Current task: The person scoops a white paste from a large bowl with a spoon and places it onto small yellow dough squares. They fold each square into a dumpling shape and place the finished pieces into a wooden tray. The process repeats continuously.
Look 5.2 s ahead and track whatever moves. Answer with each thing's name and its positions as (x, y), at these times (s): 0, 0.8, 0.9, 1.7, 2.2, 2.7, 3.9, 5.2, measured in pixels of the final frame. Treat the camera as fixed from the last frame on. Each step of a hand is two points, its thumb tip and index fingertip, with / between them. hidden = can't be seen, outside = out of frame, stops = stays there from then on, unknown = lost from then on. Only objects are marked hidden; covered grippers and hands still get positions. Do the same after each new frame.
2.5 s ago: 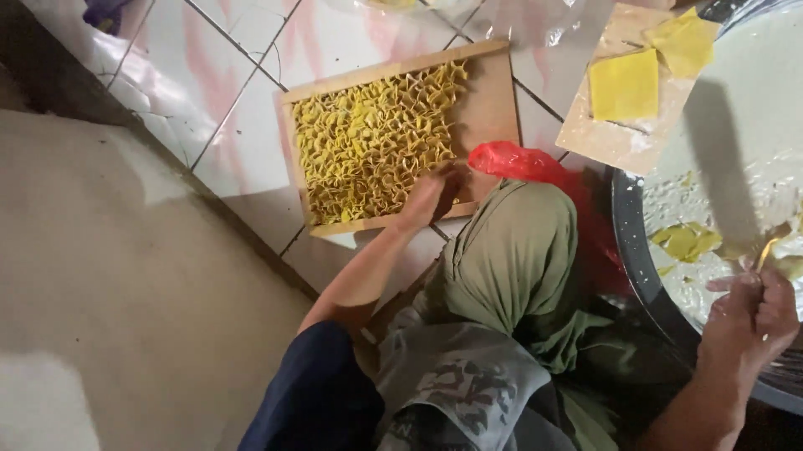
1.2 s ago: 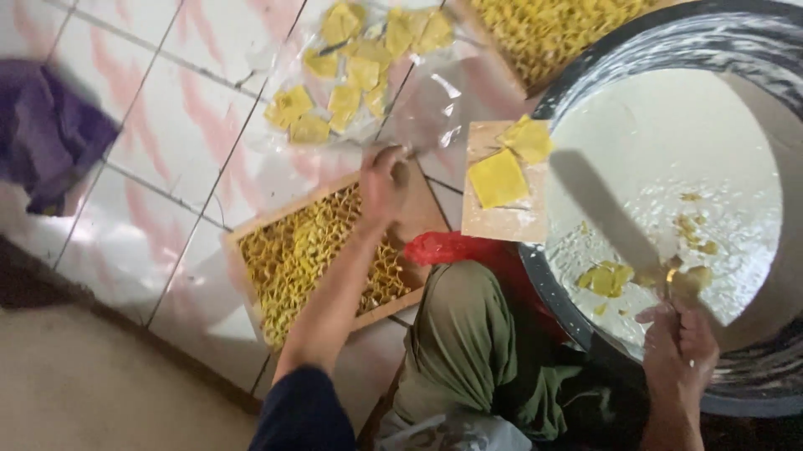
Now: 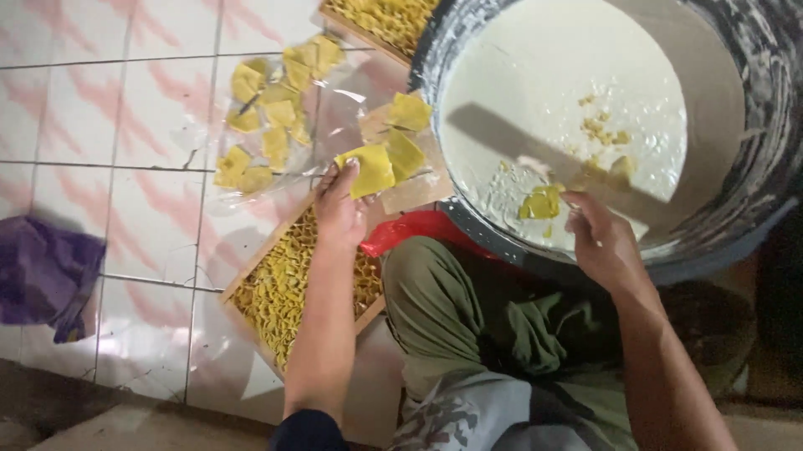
metal fork: (557, 189) (518, 217) (519, 212) (545, 189) (606, 194) (631, 156) (602, 164) (606, 178)
yellow dough square: (366, 170) (409, 179) (406, 181) (523, 166) (516, 165) (555, 198) (561, 213) (348, 167)
left hand: (352, 158)/(354, 159) (390, 150)/(393, 150) (385, 154)/(387, 150) (491, 151)/(504, 151) (491, 143)/(506, 154) (547, 207)/(545, 193) (548, 220)/(557, 204) (345, 180)/(347, 170)
right hand: (576, 214)/(565, 192) (552, 239)/(530, 224) (551, 233)/(532, 225) (553, 228)/(559, 201) (602, 224)/(606, 213) (580, 206)/(597, 187) (561, 221)/(590, 182) (597, 219)/(604, 212)

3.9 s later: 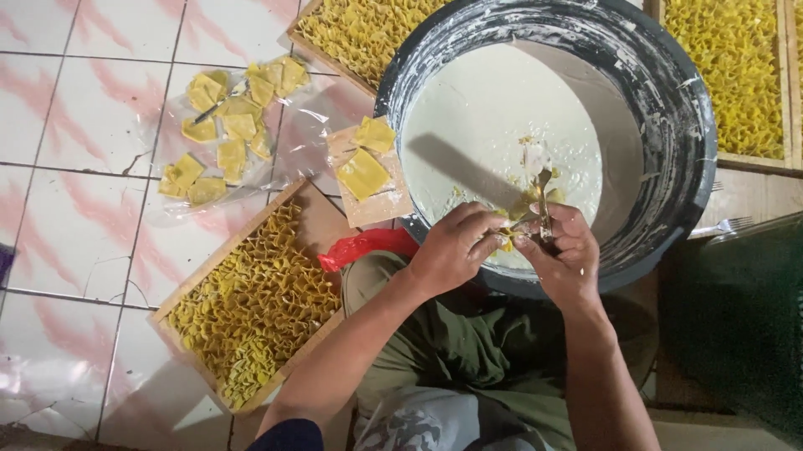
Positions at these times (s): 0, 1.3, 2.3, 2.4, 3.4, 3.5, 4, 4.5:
metal fork: (542, 192) (543, 208) (512, 211) (509, 213) (508, 199) (507, 199) (505, 201) (494, 210)
yellow dough square: (508, 234) (303, 185) hidden hidden hidden hidden hidden hidden
left hand: (500, 236)/(507, 223) (305, 198)/(308, 189) (369, 183)/(376, 186) (359, 182)/(366, 187) (353, 174)/(358, 173) (356, 177)/(355, 166) (368, 187)/(369, 184) (346, 172)/(343, 171)
right hand: (509, 238)/(533, 206) (536, 243)/(542, 237) (514, 245)/(520, 229) (517, 244)/(519, 226) (517, 227)/(506, 227) (515, 228)/(504, 226) (517, 233)/(510, 219) (508, 233)/(496, 217)

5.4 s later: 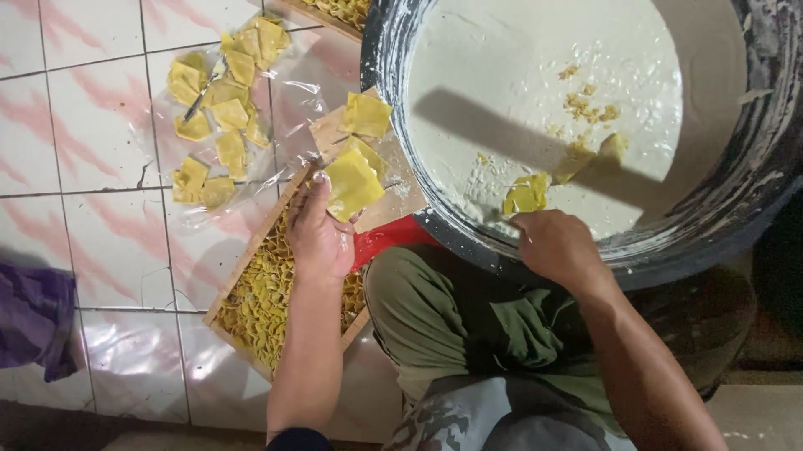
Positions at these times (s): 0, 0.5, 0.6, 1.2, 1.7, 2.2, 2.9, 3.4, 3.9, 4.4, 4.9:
metal fork: (499, 219) (524, 189) (521, 189) (605, 175) (625, 150) (642, 172) (555, 165) (607, 174) (607, 168) (578, 165) (560, 184)
yellow dough square: (351, 184) (469, 173) (498, 165) (500, 169) (552, 199) (548, 217) (405, 221) (312, 171) hidden hidden hidden
yellow dough square: (365, 155) (365, 155) (365, 155) (365, 155) (365, 155) (365, 155) (365, 155) (365, 155) (365, 155) (367, 168) (338, 178)
left hand: (315, 178)/(324, 179) (438, 166)/(451, 163) (461, 156)/(478, 152) (474, 152)/(483, 158) (530, 224)/(526, 198) (542, 219)/(533, 212) (360, 226)/(384, 219) (315, 176)/(318, 175) (298, 185)/(304, 169) (367, 179)/(371, 162) (313, 175)/(317, 167)
right hand: (524, 235)/(513, 227) (549, 234)/(545, 209) (538, 232)/(543, 204) (576, 219)/(598, 202) (579, 201)/(585, 186) (555, 212)/(587, 178) (542, 213)/(546, 234) (577, 217)/(592, 195) (579, 214)/(585, 228) (559, 218)/(575, 213) (553, 228)/(563, 207)

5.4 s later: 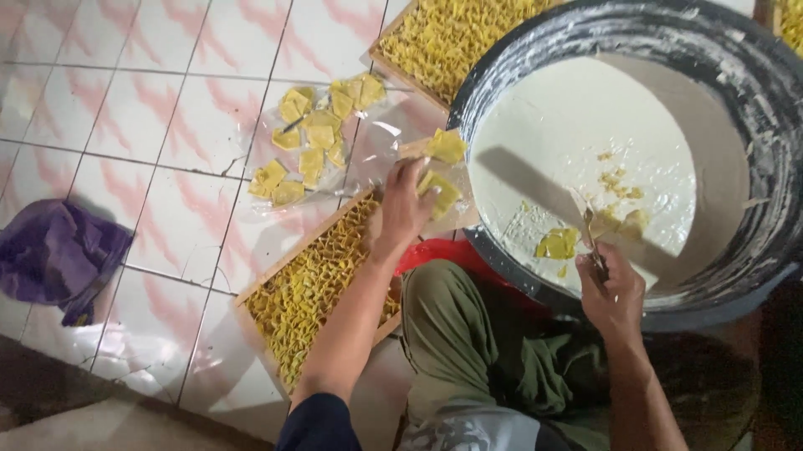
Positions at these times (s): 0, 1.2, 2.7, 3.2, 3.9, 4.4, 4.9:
metal fork: (588, 224) (519, 226) (573, 232) (595, 210) (529, 239) (547, 225) (608, 248)
yellow dough square: (439, 194) (440, 186) (544, 188) (501, 195) (480, 194) (482, 190) (510, 191)
left hand: (439, 190)/(430, 164) (435, 170)/(433, 170) (517, 171)/(528, 178) (485, 176)/(488, 185) (458, 176)/(468, 180) (459, 178)/(470, 181) (479, 182)/(496, 190)
right hand: (584, 260)/(596, 244) (548, 254)/(531, 245) (607, 263)/(598, 246) (582, 243)/(585, 225) (551, 251)/(534, 245) (573, 251)/(562, 237) (604, 265)/(606, 251)

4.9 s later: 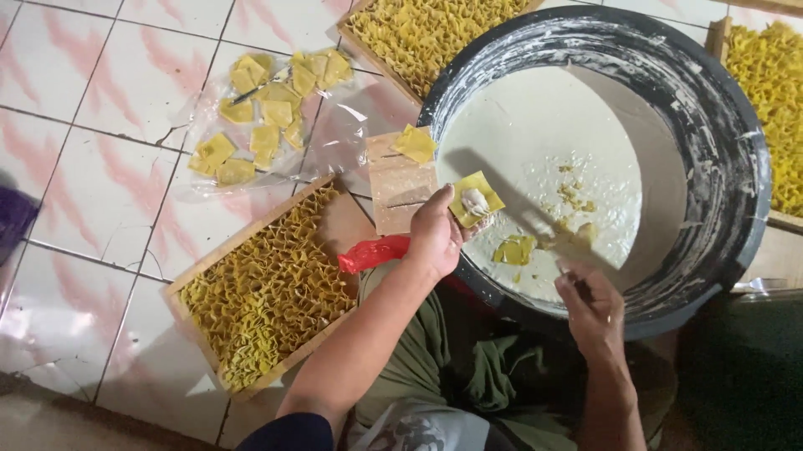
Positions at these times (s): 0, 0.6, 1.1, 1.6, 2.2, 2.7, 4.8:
metal fork: (561, 266) (592, 224) (593, 224) (548, 214) (459, 177) (554, 256) hidden
yellow dough square: (474, 200) (535, 238) (530, 244) (498, 254) (414, 235) (291, 214) hidden
left hand: (444, 188)/(460, 198) (519, 252)/(517, 238) (520, 246)/(516, 246) (489, 265)/(507, 236) (396, 234)/(419, 231) (284, 218)/(292, 223) (266, 115)/(261, 103)
right hand: (557, 282)/(559, 268) (546, 243)/(556, 231) (530, 248)/(553, 226) (516, 257)/(521, 231) (451, 218)/(454, 196) (542, 259)/(546, 258) unknown

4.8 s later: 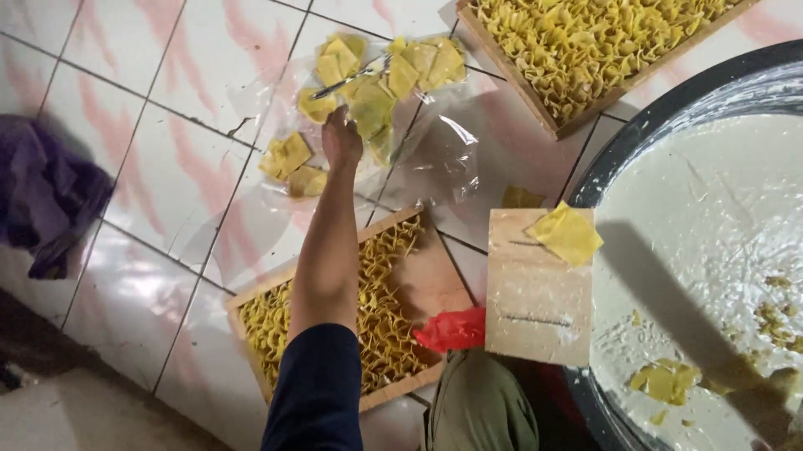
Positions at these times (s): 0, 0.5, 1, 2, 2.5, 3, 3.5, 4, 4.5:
metal fork: hidden hidden (775, 438) (781, 435) (773, 444) outside outside (628, 394) (640, 415)
stack of yellow dough squares: (369, 106) (367, 94) (361, 79) (549, 310) (537, 286) stops
yellow dough square: hidden hidden hidden (531, 292) (488, 298) outside (782, 438) (737, 432) (596, 349)
left hand: (350, 124)/(346, 108) (370, 108)/(334, 103) (373, 93)/(347, 91) (544, 314)/(534, 264) (464, 284)/(467, 279) outside (755, 440)/(761, 426) (691, 419)/outside (583, 325)/(581, 311)

